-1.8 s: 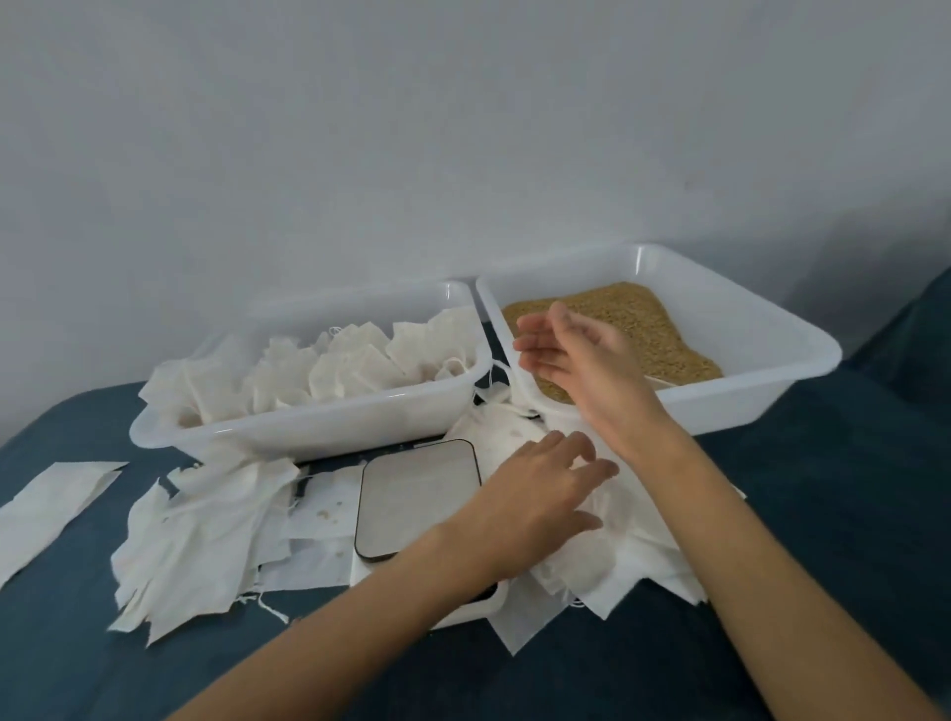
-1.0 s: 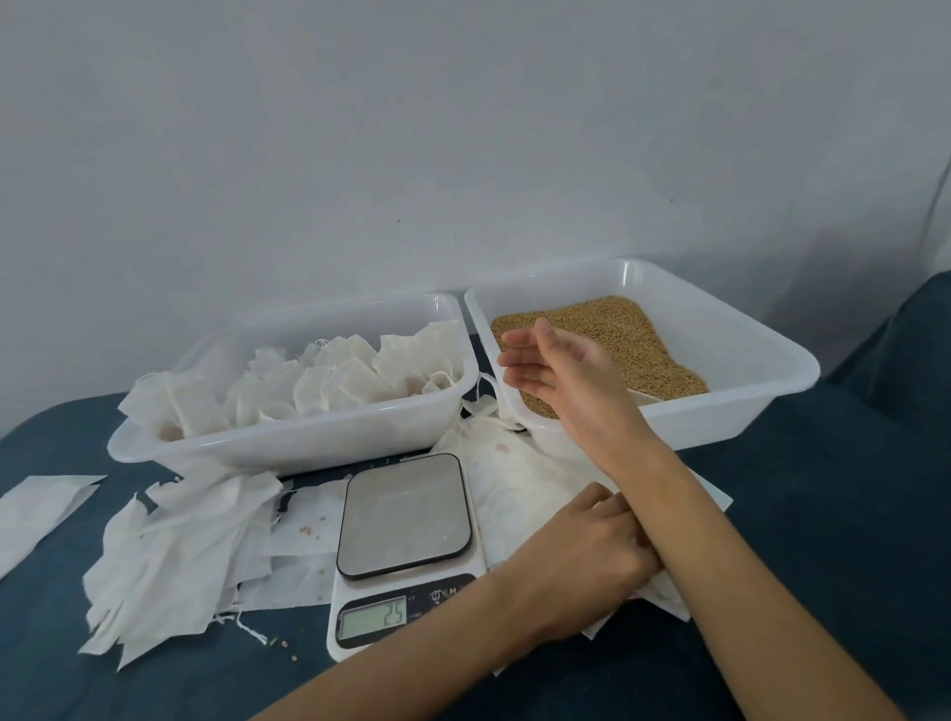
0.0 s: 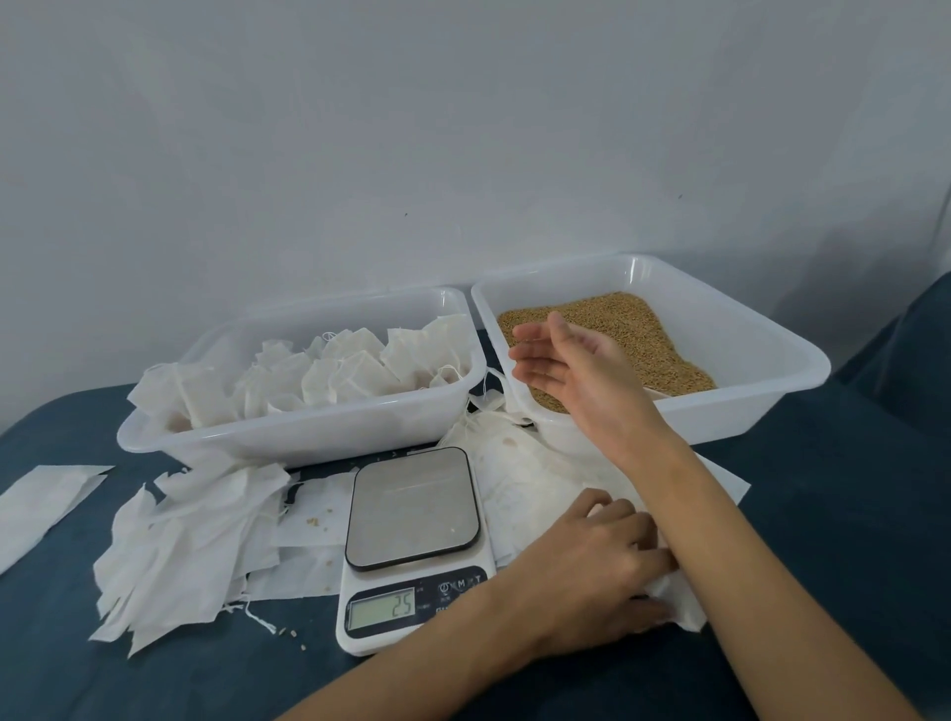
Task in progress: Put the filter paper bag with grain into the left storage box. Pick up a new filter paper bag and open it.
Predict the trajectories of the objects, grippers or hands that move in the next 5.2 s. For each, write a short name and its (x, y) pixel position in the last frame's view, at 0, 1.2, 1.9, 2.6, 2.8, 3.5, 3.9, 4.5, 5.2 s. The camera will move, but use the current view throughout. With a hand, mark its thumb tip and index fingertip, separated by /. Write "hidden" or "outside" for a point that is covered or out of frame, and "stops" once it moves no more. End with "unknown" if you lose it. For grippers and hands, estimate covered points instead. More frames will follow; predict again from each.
white drawstring filter bag: hidden (549, 459) (437, 410) (437, 417) (444, 418) (428, 405) (434, 413) (446, 423) (427, 439)
left hand: (664, 591)/(660, 553) (522, 480)/(542, 446) (417, 420)/(387, 410) (425, 419)/(440, 422) (446, 420)/(455, 432) (429, 423)/(426, 405) (402, 418)/(409, 403) (489, 458)/(447, 378) (467, 448)/(450, 417)
right hand: (550, 316)/(514, 335) (551, 313)/(514, 334) (473, 400)/(475, 393) (467, 413)/(441, 422) (451, 415)/(434, 428) (447, 404)/(446, 412) (449, 398)/(480, 442) (435, 388)/(473, 418) (526, 323)/(532, 347)

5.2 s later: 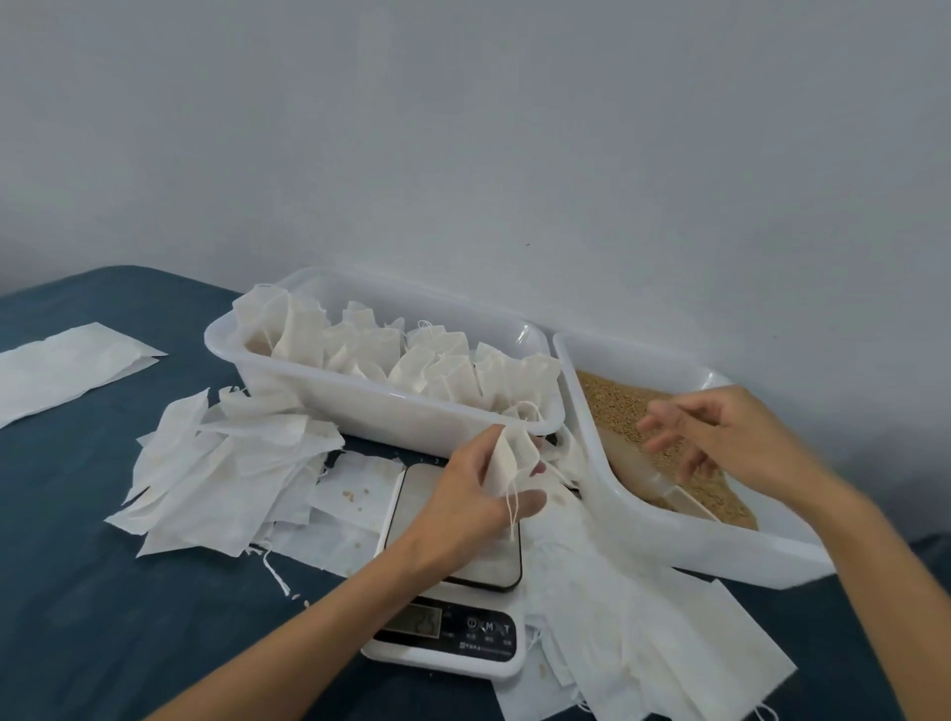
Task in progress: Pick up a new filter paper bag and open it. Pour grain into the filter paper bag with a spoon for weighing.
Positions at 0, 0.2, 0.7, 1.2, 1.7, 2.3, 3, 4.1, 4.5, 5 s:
clear plastic scoop: (642, 471) (642, 471) (642, 470) (642, 467) (642, 430) (646, 406) (602, 441) (572, 440) (564, 442) (564, 444)
left hand: (546, 494)/(539, 456) (558, 486)/(533, 467) (544, 471)/(541, 441) (540, 475)/(538, 451) (539, 476)/(535, 446) (536, 481)/(532, 450) (534, 479)/(523, 462) (532, 484)/(529, 450) (541, 484)/(536, 449) (547, 482)/(538, 445)
right hand: (652, 402)/(640, 425) (658, 438)/(662, 453) (656, 509)/(685, 508) (644, 476)/(677, 480) (662, 435)/(669, 437) (667, 428)/(681, 443) (648, 455)/(625, 424) (657, 437)/(625, 403) (656, 439)/(625, 404) (652, 435)/(618, 401)

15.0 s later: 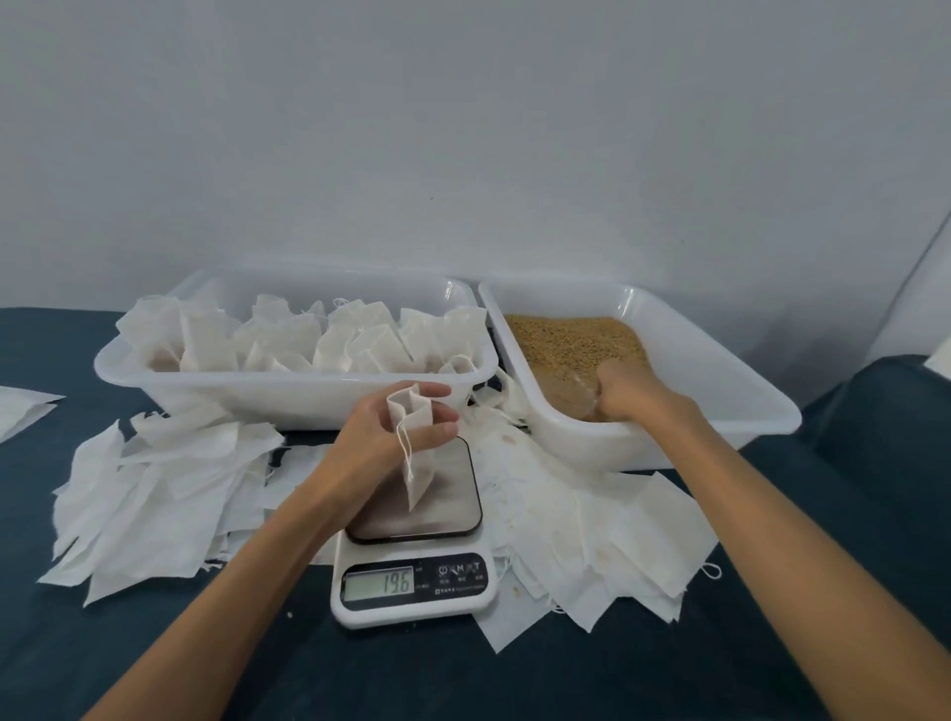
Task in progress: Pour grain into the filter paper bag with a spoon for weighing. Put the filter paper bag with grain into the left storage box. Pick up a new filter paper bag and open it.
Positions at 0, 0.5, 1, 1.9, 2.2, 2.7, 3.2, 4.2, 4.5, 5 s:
white drawstring filter bag: (413, 443) (408, 443) (378, 412) hidden hidden hidden hidden hidden hidden hidden
white drawstring filter bag: hidden hidden hidden hidden hidden hidden (529, 437) (433, 416) (424, 423) (426, 431)
left hand: (458, 426)/(452, 391) (447, 429)/(430, 378) (386, 377)/(412, 382) (331, 311)/(330, 301) (477, 404)/(488, 388) (530, 493)/(533, 473) (516, 439)/(518, 444) (424, 425)/(423, 441) (413, 447)/(406, 463) (405, 430)/(407, 433)
right hand: (600, 409)/(607, 406) (493, 369)/(481, 351) (481, 405)/(464, 393) (519, 378)/(503, 364) (580, 350)/(566, 340) (575, 355)/(561, 342) (565, 358)/(552, 348) (457, 422)/(448, 416) (451, 434)/(447, 438) (464, 432)/(439, 427)

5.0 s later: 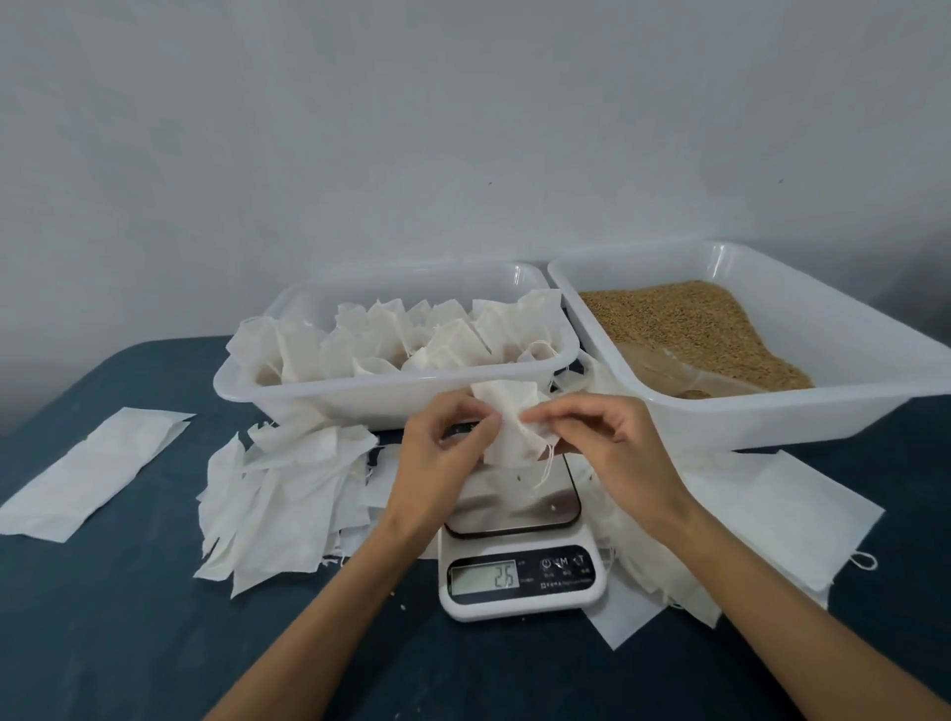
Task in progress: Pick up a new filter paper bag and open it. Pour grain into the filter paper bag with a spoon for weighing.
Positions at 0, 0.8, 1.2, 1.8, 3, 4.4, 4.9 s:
white drawstring filter bag: (513, 422) (521, 401) (525, 417) (504, 443) (492, 432) stops
clear plastic scoop: (672, 373) (672, 373) (672, 373) hidden (709, 352) (739, 317) (625, 351)
left hand: (491, 422)/(494, 425) (492, 427)/(491, 401) (484, 427)/(488, 399) (535, 454)/(532, 414) (529, 422)/(518, 381) (528, 430)/(517, 393) (533, 430)/(522, 395)
right hand: (552, 420)/(527, 417) (556, 399)/(558, 402) (540, 414)/(566, 456) (484, 360)/(510, 425) (759, 333)/(772, 334) (796, 332)/(806, 338) (673, 355)/(664, 350)

